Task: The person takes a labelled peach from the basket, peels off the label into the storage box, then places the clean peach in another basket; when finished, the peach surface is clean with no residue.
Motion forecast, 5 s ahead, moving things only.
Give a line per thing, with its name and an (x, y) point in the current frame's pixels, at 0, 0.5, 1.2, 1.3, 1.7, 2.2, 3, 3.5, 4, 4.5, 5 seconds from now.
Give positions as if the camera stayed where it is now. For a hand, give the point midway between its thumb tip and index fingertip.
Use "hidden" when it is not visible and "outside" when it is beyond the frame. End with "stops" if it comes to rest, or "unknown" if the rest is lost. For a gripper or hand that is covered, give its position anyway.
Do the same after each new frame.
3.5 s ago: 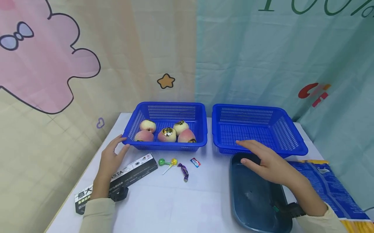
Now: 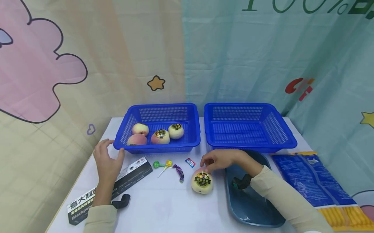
large pink peach: (202, 181) (200, 189) (199, 201) (200, 200) (201, 190) (203, 183) stops
black and gold label: (203, 179) (198, 198) (198, 198) (197, 198) (197, 198) (203, 184) (203, 183) (202, 186) (235, 167) (231, 167) (231, 168)
left hand: (115, 145) (168, 173) (196, 200) (198, 198) (198, 183) stops
right hand: (202, 172) (207, 164) (210, 167) (211, 167) (212, 166) (211, 179) (206, 180) (208, 182) (239, 164) (236, 166) (236, 166)

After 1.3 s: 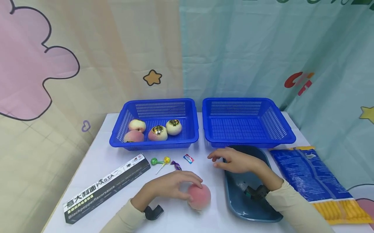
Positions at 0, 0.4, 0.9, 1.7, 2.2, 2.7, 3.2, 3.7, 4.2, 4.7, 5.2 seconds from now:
large pink peach: (199, 197) (200, 187) (201, 179) stops
black and gold label: (197, 195) (196, 195) (202, 181) (202, 180) (202, 184) (234, 163) (230, 164) stops
left hand: (197, 196) (197, 181) (198, 179) (199, 179) (198, 179) (198, 179) (198, 179) (198, 179) (198, 180) (198, 180) (202, 182)
right hand: (210, 164) (211, 163) (210, 176) (205, 177) (207, 180) (238, 161) (235, 162) (235, 162) unknown

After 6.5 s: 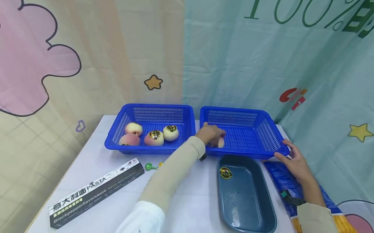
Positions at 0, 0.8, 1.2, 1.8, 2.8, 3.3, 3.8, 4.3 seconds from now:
small pale yellow peach: (171, 133) (171, 133) (171, 133) (171, 133) (173, 124) (198, 165) (201, 181) (201, 181)
black and gold label: (171, 129) (171, 129) (171, 129) (171, 129) (175, 119) (202, 161) (201, 176) (201, 175)
left hand: (218, 142) (153, 135) (110, 146) (109, 148) (108, 148) (107, 146) (107, 146) (164, 166)
right hand: (281, 147) (264, 134) (209, 122) (168, 129) (171, 125) (196, 164) (198, 180) (199, 177)

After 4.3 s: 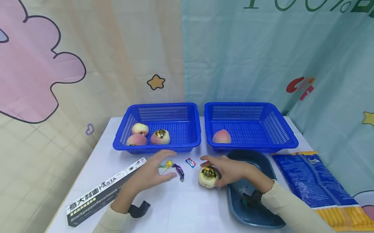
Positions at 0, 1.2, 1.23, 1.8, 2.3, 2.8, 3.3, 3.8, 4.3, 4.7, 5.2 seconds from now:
small pale yellow peach: (208, 177) (208, 177) (208, 177) (208, 179) (207, 178) (207, 177) (207, 178) (208, 178) (208, 177) (208, 176) (227, 116)
black and gold label: (209, 172) (207, 173) (207, 173) (208, 175) (222, 168) (250, 169) (251, 171) stops
left hand: (172, 164) (205, 178) (205, 178) stops
right hand: (206, 174) (214, 172) (214, 172) (213, 173) (228, 166) (253, 167) (255, 169) (253, 170) (281, 138) (287, 139) (288, 139)

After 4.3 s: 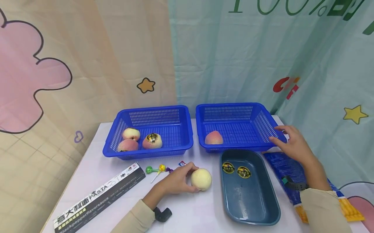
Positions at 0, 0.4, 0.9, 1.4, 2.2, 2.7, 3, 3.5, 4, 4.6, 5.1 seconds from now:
small pale yellow peach: (201, 179) (201, 178) (216, 117) (215, 119) (226, 128) stops
pink and yellow peach: (152, 142) (152, 142) (152, 142) (152, 142) (152, 142) (152, 142) (152, 142) (152, 142) (153, 142) (157, 134) (191, 153)
black and gold label: (152, 138) (152, 138) (152, 138) (152, 138) (152, 138) (152, 138) (152, 138) (152, 138) (154, 138) (157, 130) (194, 150)
right hand: (270, 136) (276, 137) (277, 137) (278, 137) (278, 137) (265, 129) (217, 128) (161, 134) (154, 142) (156, 135) (189, 153)

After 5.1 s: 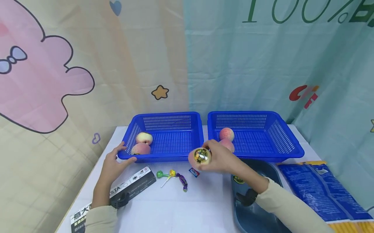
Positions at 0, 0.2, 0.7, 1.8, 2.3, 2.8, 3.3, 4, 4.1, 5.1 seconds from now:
pink and yellow peach: (199, 159) (209, 174) (212, 179) stops
black and gold label: (202, 156) (210, 171) (213, 175) (216, 176) (218, 178) (234, 168) (244, 186) (242, 191) stops
left hand: (128, 153) (129, 153) (129, 153) (213, 180) stops
right hand: (198, 159) (207, 175) (211, 180) (219, 172) (221, 174) (240, 170) (252, 187) (249, 191) (250, 191) (266, 162)

